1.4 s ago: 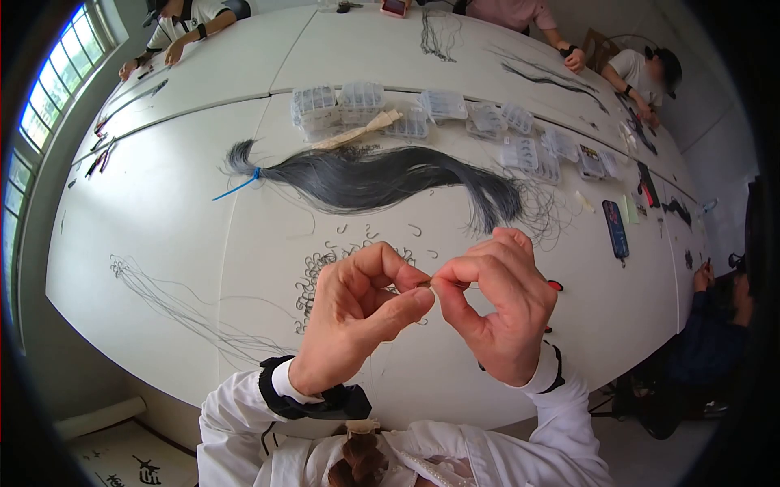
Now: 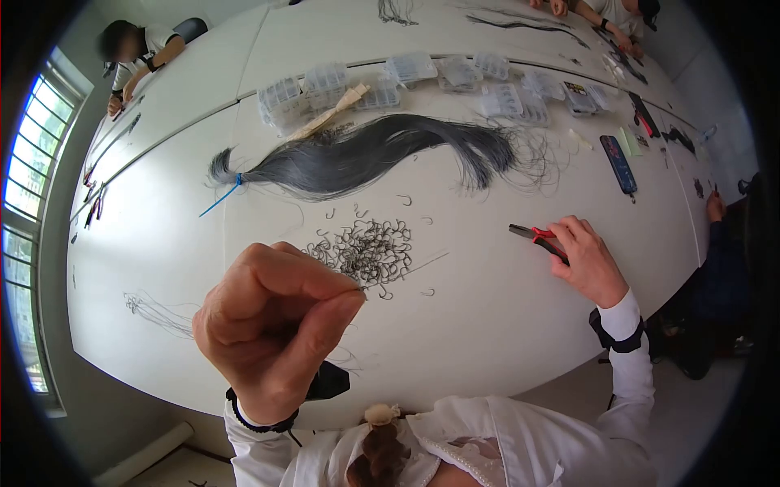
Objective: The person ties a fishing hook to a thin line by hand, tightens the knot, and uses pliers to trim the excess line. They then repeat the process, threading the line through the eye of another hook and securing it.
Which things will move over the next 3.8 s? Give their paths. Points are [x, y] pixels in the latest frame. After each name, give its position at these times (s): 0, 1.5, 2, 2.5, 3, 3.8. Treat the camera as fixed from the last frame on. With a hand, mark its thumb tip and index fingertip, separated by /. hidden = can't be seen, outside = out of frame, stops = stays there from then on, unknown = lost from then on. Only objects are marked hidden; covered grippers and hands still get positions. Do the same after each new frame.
red-handled pliers: [540, 237] [532, 284] [533, 278] [587, 246] [661, 209] [681, 231]
thin fishing line strand: [408, 270] [434, 283] [440, 280] [461, 244] [517, 212] [541, 227]
left hand: [353, 296]/[326, 298] [379, 292]/[377, 288] [396, 290]/[383, 285] [359, 268]/[350, 265] [361, 260]/[346, 265] [360, 267]/[340, 275]
right hand: [555, 262]/[556, 228] [535, 286]/[561, 246] [543, 282]/[561, 244] [587, 259]/[603, 225] [658, 220]/[664, 208] [677, 240]/[681, 238]

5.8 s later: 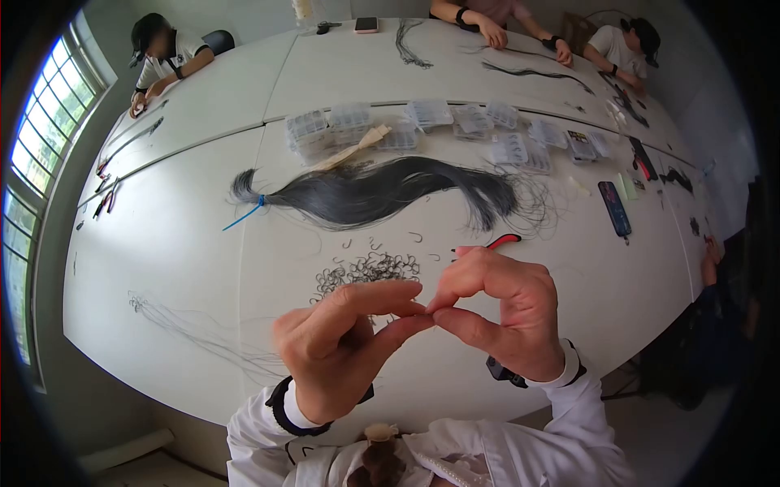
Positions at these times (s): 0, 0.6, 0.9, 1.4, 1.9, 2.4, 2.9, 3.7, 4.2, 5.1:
small metal fishing hook: [430, 314] [435, 303] [434, 306] [432, 307] [432, 306] [434, 301] [426, 307] [430, 298] [436, 301] [428, 312]
thin fishing line strand: [435, 315] [440, 304] [439, 306] [437, 307] [439, 303] [438, 299] [431, 306] [438, 297] [440, 301] [431, 312]
left hand: [418, 316]/[408, 290] [440, 323]/[423, 295] [417, 314]/[410, 306] [419, 316]/[411, 312] [422, 318]/[416, 305] [418, 312]/[413, 306] [407, 314]/[406, 309] [414, 308]/[404, 308] [425, 317]/[416, 306] [421, 313]/[410, 307]
right hand: [435, 319]/[443, 307] [440, 312]/[452, 310] [443, 304]/[454, 300] [442, 312]/[447, 302] [447, 302]/[447, 296] [439, 303]/[448, 294] [435, 306]/[441, 299] [429, 311]/[437, 288] [440, 307]/[448, 297] [432, 321]/[440, 311]

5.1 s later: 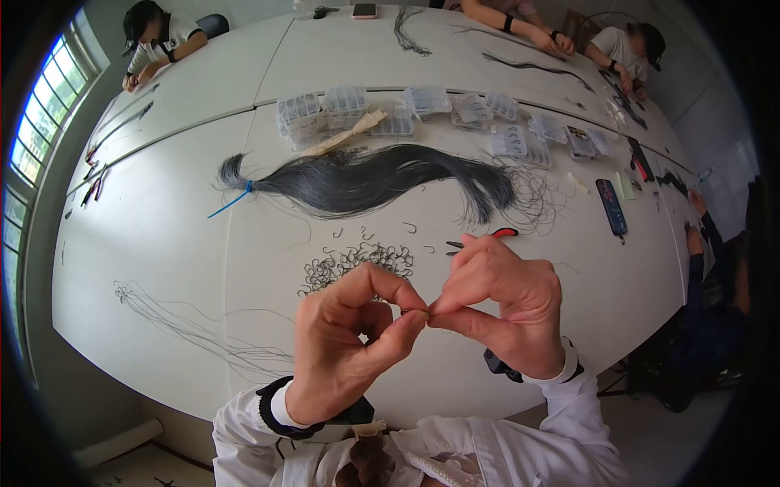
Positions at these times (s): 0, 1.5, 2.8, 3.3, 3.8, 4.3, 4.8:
small metal fishing hook: [428, 313] [124, 293] hidden hidden hidden hidden hidden
thin fishing line strand: [431, 313] [229, 348] hidden hidden hidden hidden hidden
thin fishing line strand: hidden hidden [375, 185] [410, 154] [442, 162] [572, 268] [481, 333]
left hand: [420, 314]/[409, 307] [121, 294]/[120, 291] [309, 199]/[305, 191] [299, 194]/[296, 192] [313, 139]/[310, 138] [533, 282]/[515, 275] [381, 363]/[375, 360]
right hand: [432, 322]/[442, 312] [368, 399]/[358, 391] [411, 184]/[413, 179] [526, 92]/[521, 96] [563, 209]/[570, 205] [606, 269]/[608, 266] [588, 301]/[589, 297]

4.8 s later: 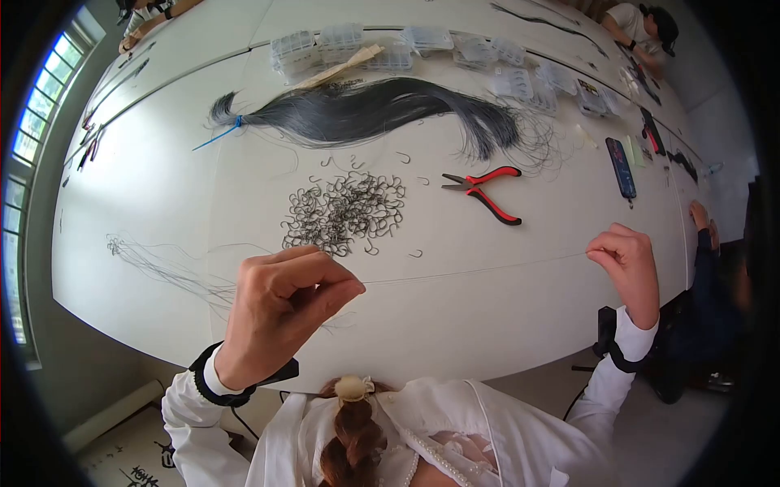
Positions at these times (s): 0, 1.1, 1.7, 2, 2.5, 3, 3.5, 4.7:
thin fishing line strand: [475, 270] [500, 299] [513, 286] [514, 284] [519, 283] [512, 274] [461, 269] [530, 238]
left hand: [356, 292]/[350, 290] [402, 375]/[404, 357] [401, 355]/[411, 337] [398, 334]/[410, 319] [402, 326]/[409, 311] [397, 331]/[404, 312] [389, 323]/[390, 306] [408, 262]/[415, 254]
right hand: [595, 254]/[597, 249] [562, 243]/[552, 206] [572, 239]/[555, 225] [554, 216]/[544, 206] [557, 211]/[532, 187] [567, 169]/[553, 152] [492, 159]/[500, 146] [516, 169]/[522, 175]

